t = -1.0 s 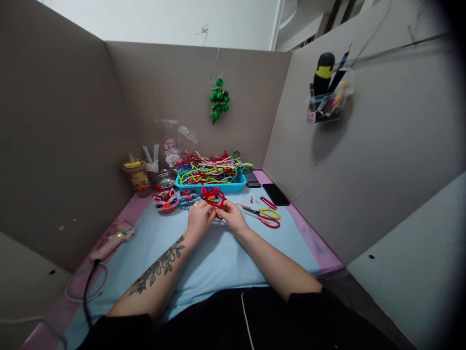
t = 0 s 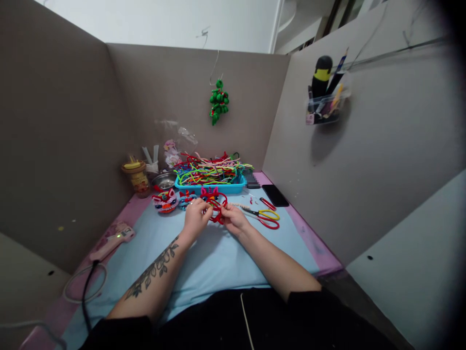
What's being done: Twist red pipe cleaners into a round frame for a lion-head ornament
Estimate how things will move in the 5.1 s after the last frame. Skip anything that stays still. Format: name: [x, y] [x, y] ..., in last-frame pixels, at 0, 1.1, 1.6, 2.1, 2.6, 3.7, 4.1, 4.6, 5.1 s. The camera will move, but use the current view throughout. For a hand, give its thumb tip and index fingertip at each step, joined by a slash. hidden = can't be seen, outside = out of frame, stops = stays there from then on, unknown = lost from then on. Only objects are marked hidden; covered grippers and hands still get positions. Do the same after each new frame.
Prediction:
red pipe cleaner frame: [218, 208] [220, 201] [209, 204] [212, 202] [216, 199] [215, 216] [214, 216] [218, 230] [216, 225]
left hand: [211, 207]/[212, 213] [214, 207]/[216, 205] [210, 204]/[207, 203] [214, 207]/[213, 205] [208, 207]/[207, 198] [210, 209]/[211, 209] [209, 209]/[210, 210] [216, 221]/[215, 224] [212, 214]/[212, 217]
right hand: [219, 208]/[221, 209] [226, 206]/[227, 205] [214, 219]/[216, 203] [220, 209]/[218, 207] [225, 205]/[225, 209] [223, 210]/[225, 210] [223, 211]/[224, 210] stops

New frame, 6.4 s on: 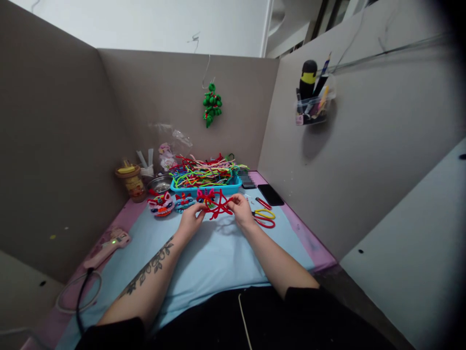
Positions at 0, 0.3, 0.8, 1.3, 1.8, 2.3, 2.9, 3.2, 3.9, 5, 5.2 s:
red pipe cleaner frame: [218, 205] [219, 206] [219, 209] [221, 207] [218, 207] [218, 209] [219, 209] [219, 209] [221, 211] [220, 214] [219, 222]
right hand: [228, 203]/[231, 200] [228, 203]/[232, 200] [228, 204]/[232, 200] [229, 204]/[233, 200] [228, 205]/[233, 200] [227, 206]/[231, 201] [227, 205]/[232, 202] [227, 206]/[231, 202] [228, 206]/[231, 202] [226, 205]/[230, 201] [220, 209]/[226, 203]

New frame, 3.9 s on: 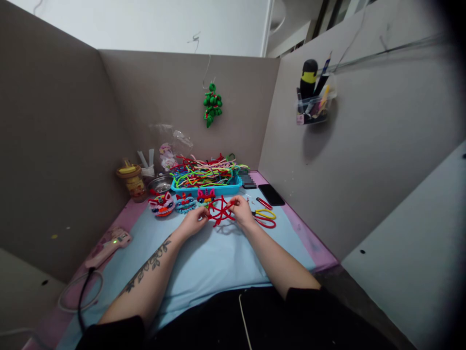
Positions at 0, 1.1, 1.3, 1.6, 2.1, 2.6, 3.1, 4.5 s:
red pipe cleaner frame: [221, 211] [221, 214] [219, 222] [215, 227] [214, 228] [214, 229] [210, 229] [210, 229]
left hand: [207, 219]/[210, 218] [208, 215]/[210, 214] [205, 207]/[207, 204] [212, 221]/[214, 208] [212, 217]/[212, 215] [212, 219]/[214, 217] [211, 218]/[209, 212] [215, 217]/[213, 215]
right hand: [229, 206]/[232, 202] [226, 205]/[231, 201] [221, 209]/[226, 203] [215, 214]/[219, 208] [216, 214]/[217, 208] [214, 216]/[218, 210] [216, 221]/[214, 221] [214, 222]/[213, 221]

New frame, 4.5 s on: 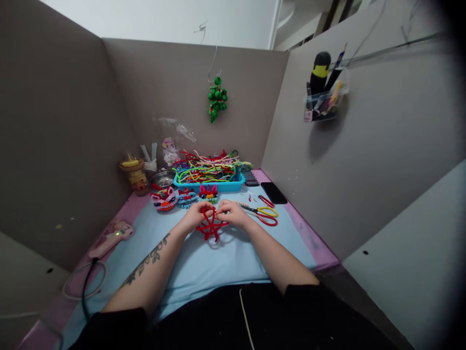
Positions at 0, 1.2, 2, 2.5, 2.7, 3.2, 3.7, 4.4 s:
red pipe cleaner frame: [212, 225] [213, 221] [214, 224] [218, 214] [217, 207] [217, 207] [211, 210] [210, 205]
left hand: [216, 213]/[215, 211] [216, 210]/[213, 208] [213, 214]/[214, 212] [209, 202]/[209, 196] [208, 202]/[209, 200] [210, 203]/[209, 200] [205, 200]/[204, 199] [200, 197]/[201, 196]
right hand: [215, 217]/[215, 217] [219, 206]/[218, 205] [218, 213]/[217, 216] [223, 206]/[225, 208] [227, 201]/[229, 203] [225, 203]/[227, 204] [222, 207]/[221, 205] [223, 205]/[223, 198]

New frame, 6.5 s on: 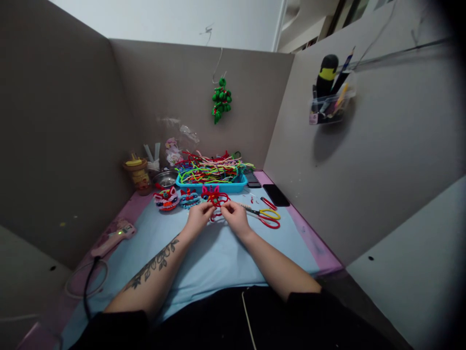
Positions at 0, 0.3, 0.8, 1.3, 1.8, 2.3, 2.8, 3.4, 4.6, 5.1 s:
red pipe cleaner frame: [218, 206] [217, 210] [216, 215] [218, 213] [218, 220] [216, 222] [213, 206] [214, 203] [219, 204] [223, 197]
right hand: [222, 208]/[221, 210] [220, 210]/[218, 211] [218, 212]/[216, 216] [224, 208]/[218, 202] [221, 211]/[221, 215] [219, 214]/[217, 215] [224, 205]/[224, 205] [221, 207]/[222, 208] [220, 209]/[219, 212] [225, 206]/[223, 207]

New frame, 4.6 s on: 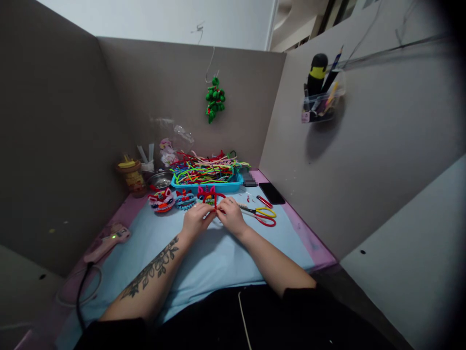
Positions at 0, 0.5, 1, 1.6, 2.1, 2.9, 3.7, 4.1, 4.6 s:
red pipe cleaner frame: [216, 204] [219, 197] [212, 201] [213, 201] [206, 206] [208, 202] [216, 200] [213, 200] [210, 197]
left hand: [214, 212]/[216, 211] [212, 206]/[214, 208] [217, 215]/[217, 214] [216, 214]/[217, 210] [198, 199]/[204, 203] [202, 199]/[202, 203] [206, 207]/[203, 201] [207, 205]/[205, 199] [208, 203]/[204, 201]
right hand: [217, 210]/[216, 212] [221, 206]/[220, 207] [217, 210]/[217, 213] [219, 207]/[220, 212] [221, 211]/[217, 212] [224, 204]/[220, 200] [225, 199]/[227, 202] [223, 201]/[225, 205] [215, 208]/[217, 207]

